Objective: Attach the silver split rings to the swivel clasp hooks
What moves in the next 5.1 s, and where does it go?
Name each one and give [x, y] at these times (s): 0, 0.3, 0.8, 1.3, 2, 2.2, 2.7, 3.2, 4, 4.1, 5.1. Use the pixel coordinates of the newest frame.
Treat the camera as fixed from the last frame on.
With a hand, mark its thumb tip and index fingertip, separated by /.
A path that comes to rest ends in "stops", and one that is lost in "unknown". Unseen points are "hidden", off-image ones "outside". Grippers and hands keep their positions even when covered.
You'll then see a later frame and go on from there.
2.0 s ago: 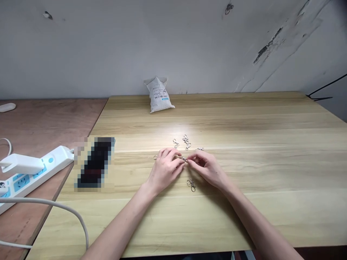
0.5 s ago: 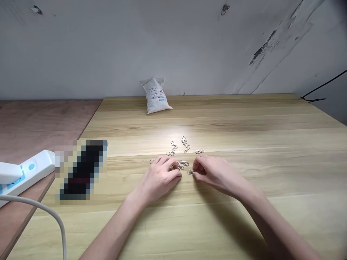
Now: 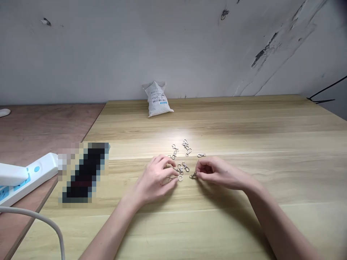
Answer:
silver swivel clasp hook: hidden [174, 171] [174, 171] [174, 171] [174, 171] [174, 171] [174, 171] [174, 171] [174, 171] [174, 171] [171, 160]
silver split ring: hidden hidden hidden hidden hidden hidden hidden hidden [162, 175] [163, 176] [168, 162]
left hand: [176, 178]/[177, 177] [166, 164]/[169, 153] [166, 164]/[170, 163] [165, 171]/[167, 171] [182, 174]/[169, 149] [175, 176]/[168, 154] [164, 176]/[169, 169] [165, 171]/[165, 170] [165, 174]/[165, 176] [164, 174]/[165, 176] [166, 161]/[166, 164]
right hand: [201, 175]/[201, 180] [200, 173]/[200, 180] [204, 154]/[204, 159] [195, 154]/[193, 146] [198, 171]/[201, 151] [193, 167]/[196, 148] [197, 156]/[200, 140] [205, 162]/[198, 155] [191, 179]/[192, 180] [191, 180]/[192, 180] [172, 162]/[169, 165]

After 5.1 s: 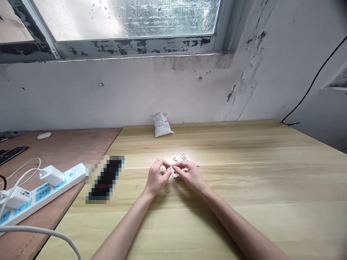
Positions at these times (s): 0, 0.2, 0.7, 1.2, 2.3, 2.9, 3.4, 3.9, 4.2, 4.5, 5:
right hand: [173, 166]/[171, 170] [173, 166]/[172, 170] [174, 165]/[171, 171] [175, 166]/[174, 169] [175, 171]/[176, 175] [177, 167]/[175, 169] [177, 169]/[175, 171] [176, 172]/[172, 172] [176, 170]/[172, 171] [177, 170]/[171, 169] [175, 169]/[174, 177]

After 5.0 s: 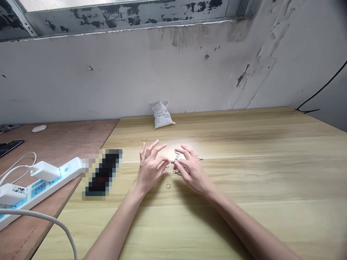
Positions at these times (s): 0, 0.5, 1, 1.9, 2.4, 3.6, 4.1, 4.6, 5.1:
silver swivel clasp hook: [171, 162] [161, 155] stops
silver swivel clasp hook: [177, 172] [177, 172] [176, 170] [176, 168] [175, 163] [175, 162] [174, 163] [172, 163] [159, 156]
silver split ring: [169, 162] [159, 156] hidden hidden hidden hidden hidden hidden hidden
silver split ring: hidden hidden hidden [169, 165] [171, 161] [174, 162] [172, 163] [170, 162] [157, 157]
left hand: [168, 160]/[170, 163] [158, 157]/[159, 156] [168, 165]/[167, 167] [168, 163]/[169, 166] [169, 163]/[172, 161] [172, 163]/[172, 163] [171, 164]/[172, 163] [170, 162]/[171, 164] [156, 156]/[157, 155]
right hand: [177, 164]/[175, 171] [179, 174]/[178, 170] [177, 168]/[179, 172] [180, 164]/[181, 169] [179, 163]/[180, 167] [176, 165]/[172, 166] [176, 166]/[172, 165] [175, 168]/[172, 174] [182, 166]/[184, 166]

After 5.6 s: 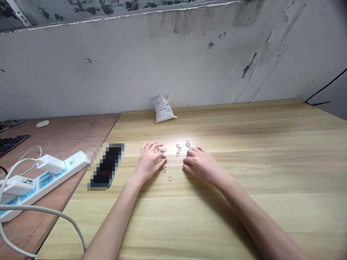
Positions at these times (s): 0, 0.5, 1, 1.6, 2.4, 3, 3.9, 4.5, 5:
silver swivel clasp hook: hidden [182, 165] [185, 164] [183, 162] [181, 170] [179, 160] [179, 157] [175, 159] [159, 148]
silver split ring: hidden hidden [167, 157] [171, 155] [175, 159] [177, 160] [176, 156] [173, 158] [157, 148]
left hand: [165, 158]/[165, 160] [166, 157]/[167, 159] [166, 156]/[166, 157] [169, 155]/[171, 157] [174, 159]/[173, 161] [175, 160]/[176, 162] [176, 158]/[176, 156] [174, 158]/[175, 160] [155, 150]/[156, 148]
right hand: [185, 164]/[189, 168] [189, 164]/[184, 168] [192, 167]/[182, 166] [186, 163]/[190, 166] [185, 168]/[184, 171] [181, 160]/[182, 162] [177, 159]/[174, 157] [178, 159]/[176, 167] [200, 159]/[197, 163]

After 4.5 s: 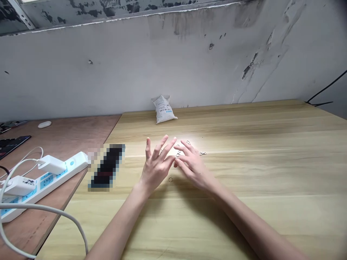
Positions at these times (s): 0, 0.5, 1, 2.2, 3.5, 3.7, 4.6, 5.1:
silver swivel clasp hook: hidden [200, 167] [200, 170] [179, 162] [180, 157] [180, 156] [180, 155] [178, 157]
silver swivel clasp hook: [175, 159] [159, 149] [152, 151] stops
silver split ring: [173, 159] [157, 148] hidden hidden hidden hidden hidden hidden
silver split ring: hidden [162, 161] [163, 160] [170, 158] [179, 159] stops
left hand: [174, 158]/[175, 160] [155, 150]/[156, 148] [163, 159]/[164, 161] [171, 158]/[168, 160] [181, 162]/[178, 162] [178, 162]/[177, 164] [181, 161]/[179, 164] [177, 159]/[177, 162]
right hand: [178, 159]/[177, 168] [201, 160]/[198, 163] [203, 167]/[205, 174] [182, 164]/[183, 167] [180, 154]/[183, 156] [180, 153]/[183, 156] [180, 155]/[182, 158] [179, 156]/[180, 158]

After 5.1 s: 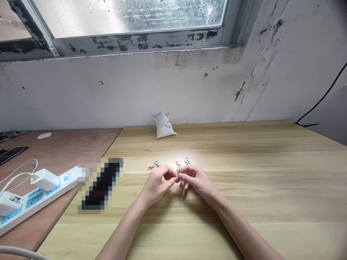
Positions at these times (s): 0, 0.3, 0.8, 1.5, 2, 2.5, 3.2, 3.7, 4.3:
left hand: [177, 177]/[177, 180] [175, 176]/[175, 179] [176, 175]/[175, 178] [176, 181]/[175, 187] [177, 182]/[176, 186] [177, 182]/[175, 187] [170, 174]/[171, 178] [170, 176]/[171, 179] [174, 174]/[176, 177]
right hand: [179, 174]/[180, 176] [178, 175]/[178, 178] [178, 174]/[177, 177] [178, 179]/[177, 184] [178, 177]/[177, 184] [177, 178]/[177, 184] [180, 175]/[178, 176] [178, 177]/[175, 177] [178, 179]/[173, 178]

